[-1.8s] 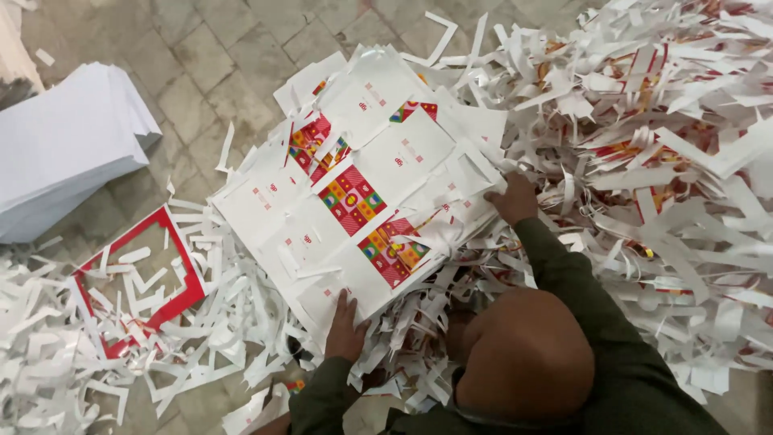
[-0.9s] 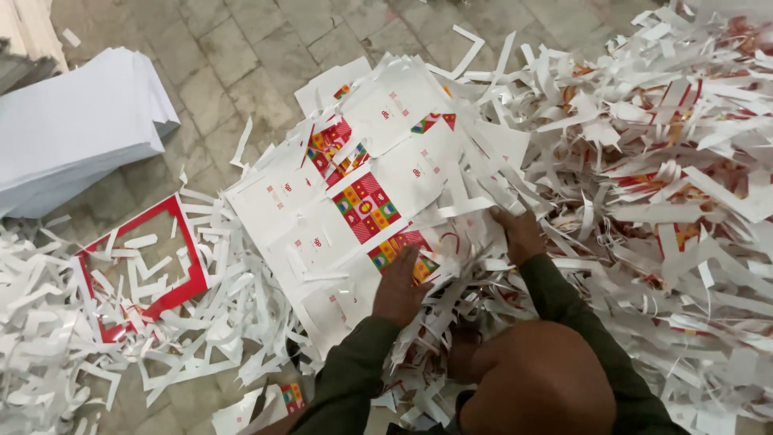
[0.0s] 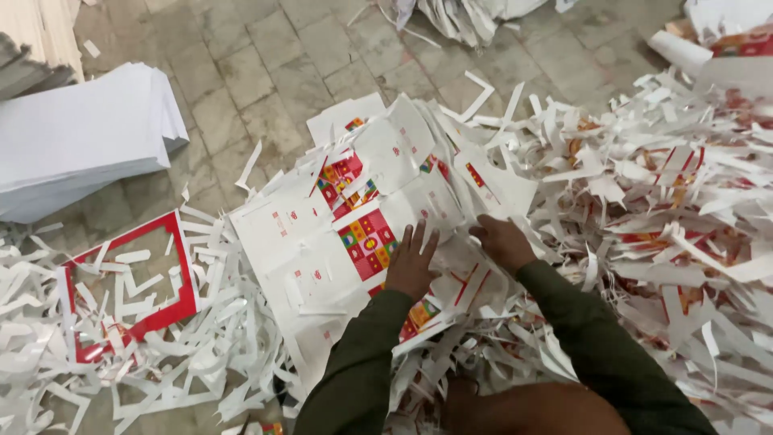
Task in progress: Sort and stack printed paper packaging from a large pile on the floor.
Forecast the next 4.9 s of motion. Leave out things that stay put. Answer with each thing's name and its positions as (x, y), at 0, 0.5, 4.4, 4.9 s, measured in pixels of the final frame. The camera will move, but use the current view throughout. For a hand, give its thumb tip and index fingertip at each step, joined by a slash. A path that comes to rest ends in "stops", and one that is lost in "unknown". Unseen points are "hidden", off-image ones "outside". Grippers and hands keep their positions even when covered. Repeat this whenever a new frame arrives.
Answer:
bundle of white trim strips: (453, 199) (520, 149) (2, 199) hidden
left hand: (438, 273)/(435, 232) (434, 273)/(433, 237) (349, 424)/(348, 419) (349, 430)/(348, 426)
right hand: (472, 229)/(483, 230) (597, 160)/(584, 168) (161, 373)/(127, 325) (302, 404)/(297, 384)

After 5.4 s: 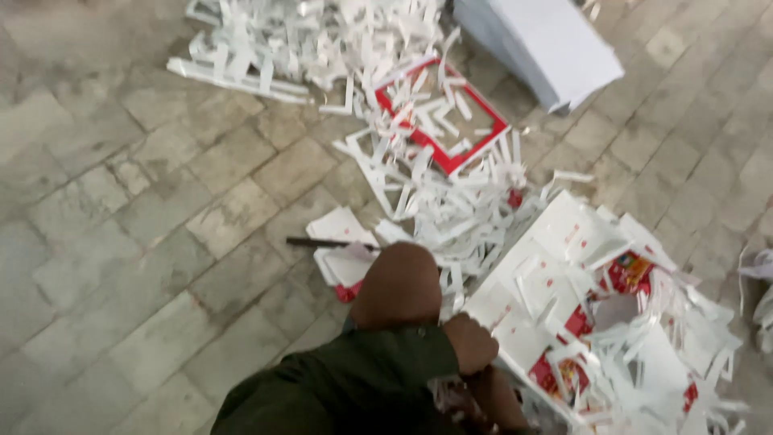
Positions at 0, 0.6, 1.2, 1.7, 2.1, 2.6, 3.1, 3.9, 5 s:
red paper frame offcut: (441, 115) (441, 115) (441, 115) (497, 112) (704, 213) (716, 261) stops
bunch of white paper scraps: (459, 224) (459, 224) (459, 224) (459, 224) (459, 224) (533, 189) (523, 222) (536, 238) (612, 192)
left hand: (480, 360)/(474, 355) (471, 258)/(476, 241) (376, 145)/(341, 140) (497, 168)/(473, 147) (653, 213)/(657, 211) (453, 199)/(435, 183) (460, 253)/(453, 236) (456, 207)/(453, 197) (471, 149)/(467, 139)
right hand: (470, 369)/(471, 363) (484, 314)/(492, 306) (509, 297)/(537, 288) (522, 288)/(543, 282) (523, 292)/(547, 283) (517, 294)/(543, 283) (518, 295)/(543, 284) outside/(625, 433) (451, 313)/(499, 274)

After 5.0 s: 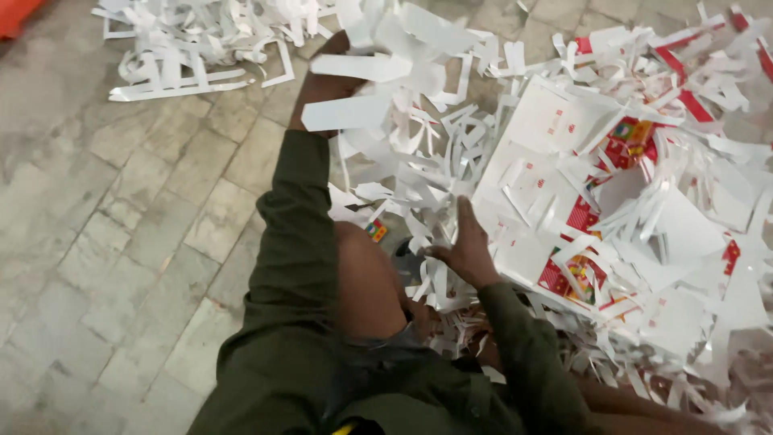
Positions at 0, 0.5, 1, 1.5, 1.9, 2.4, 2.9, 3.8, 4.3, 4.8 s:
bunch of white paper scraps: (393, 79) (386, 110) (588, 133) (586, 109) (574, 117) (461, 85) (470, 82) (452, 126) stops
left hand: (375, 82)/(371, 73) (369, 84)/(361, 84) (534, 142)/(537, 95) (582, 186)/(567, 93) (543, 132)/(522, 92) (462, 80)/(456, 67) (467, 165)/(475, 143) (371, 164)/(365, 139) (417, 206)/(398, 166) (464, 207)/(451, 194)
right hand: (429, 254)/(464, 200) (441, 249)/(433, 255) (627, 173)/(591, 158) (590, 140)/(569, 112) (612, 259)/(627, 222) (602, 312)/(599, 306) (561, 348)/(569, 340) (522, 365)/(524, 346) (500, 336)/(504, 318) (498, 331)/(499, 315)

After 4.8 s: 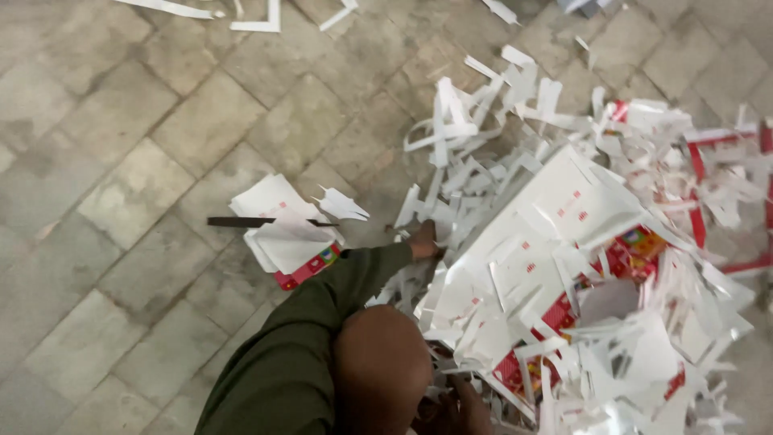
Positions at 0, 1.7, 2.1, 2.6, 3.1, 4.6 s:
left hand: (443, 253)/(432, 229) (344, 265)/(345, 254) (418, 335)/(436, 329) (424, 289)/(435, 286) (587, 408)/(590, 391) (530, 346)/(529, 322)

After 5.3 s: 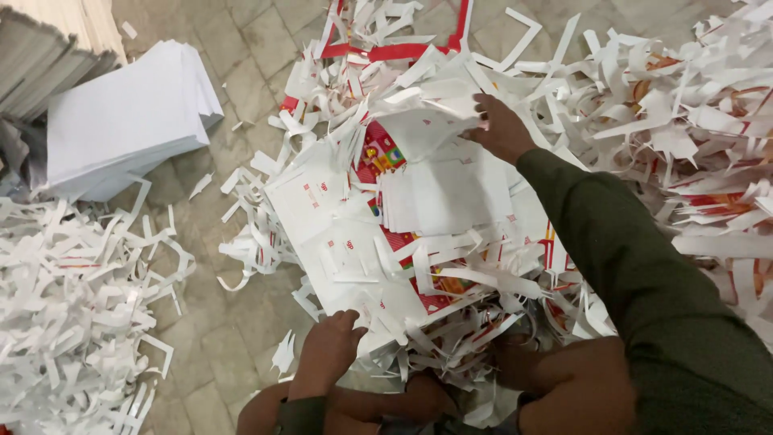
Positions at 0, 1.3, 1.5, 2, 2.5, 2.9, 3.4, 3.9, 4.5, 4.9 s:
stack of printed packaging blanks: (435, 197) (442, 203) (423, 180) (395, 256) (398, 282) stops
stack of printed packaging blanks: hidden hidden (478, 156) (478, 156) (478, 164) (476, 164) (474, 164) (468, 153) (431, 190) (445, 182)
left hand: (363, 331)/(354, 322) (372, 322)/(363, 312) (391, 307)/(383, 278) (382, 275)/(382, 265) (382, 290)/(384, 283) (379, 292)/(376, 283) (381, 294)/(377, 287) (385, 289)/(379, 281) (383, 286)/(375, 277) (378, 282)/(374, 276)
right hand: (465, 136)/(469, 107) (479, 205)/(477, 180) (471, 215)/(459, 201) (441, 263)/(420, 226) (502, 151)/(524, 143) (497, 164)/(518, 146) (487, 164)/(506, 149) (500, 169)/(502, 158) (486, 201)/(475, 186) (484, 205)/(490, 194)

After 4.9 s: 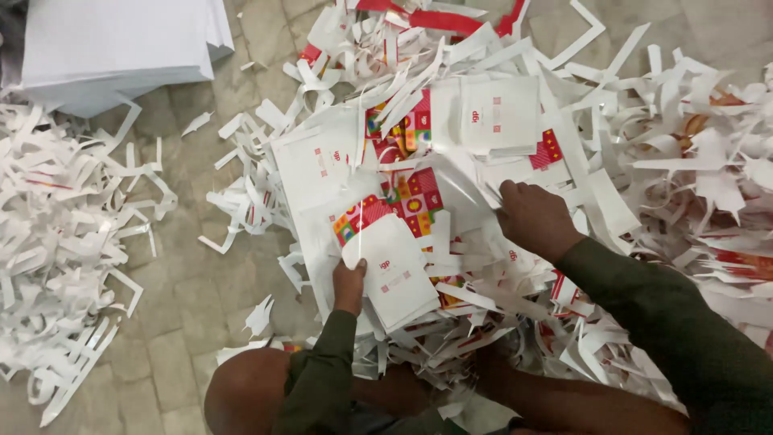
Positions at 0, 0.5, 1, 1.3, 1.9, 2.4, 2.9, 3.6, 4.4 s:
stack of printed packaging blanks: (389, 266) (460, 98) (476, 88) (346, 101) (409, 141) (423, 152) (309, 120) (373, 106) (406, 79)
stack of printed packaging blanks: (477, 179) (465, 180) (460, 176) (479, 148) (392, 179) (406, 154) (293, 117) (351, 108) (385, 80)
stack of printed packaging blanks: hidden hidden hidden hidden (487, 152) (506, 161) (507, 174) (465, 186) (448, 204)
left hand: (365, 257)/(361, 249) (434, 112)/(424, 121) (452, 95)/(450, 94) (373, 120)/(379, 126) (406, 170)/(390, 156) (399, 165)/(386, 154) (314, 145)/(322, 140) (381, 126)/(367, 122) (428, 134)/(401, 108)
right hand: (501, 208)/(511, 198) (505, 205)/(504, 198) (520, 219)/(506, 191) (512, 163)/(531, 155) (449, 213)/(445, 194) (539, 159)/(543, 154) (526, 146)/(536, 139) (462, 183)/(479, 158) (454, 194)/(484, 196)

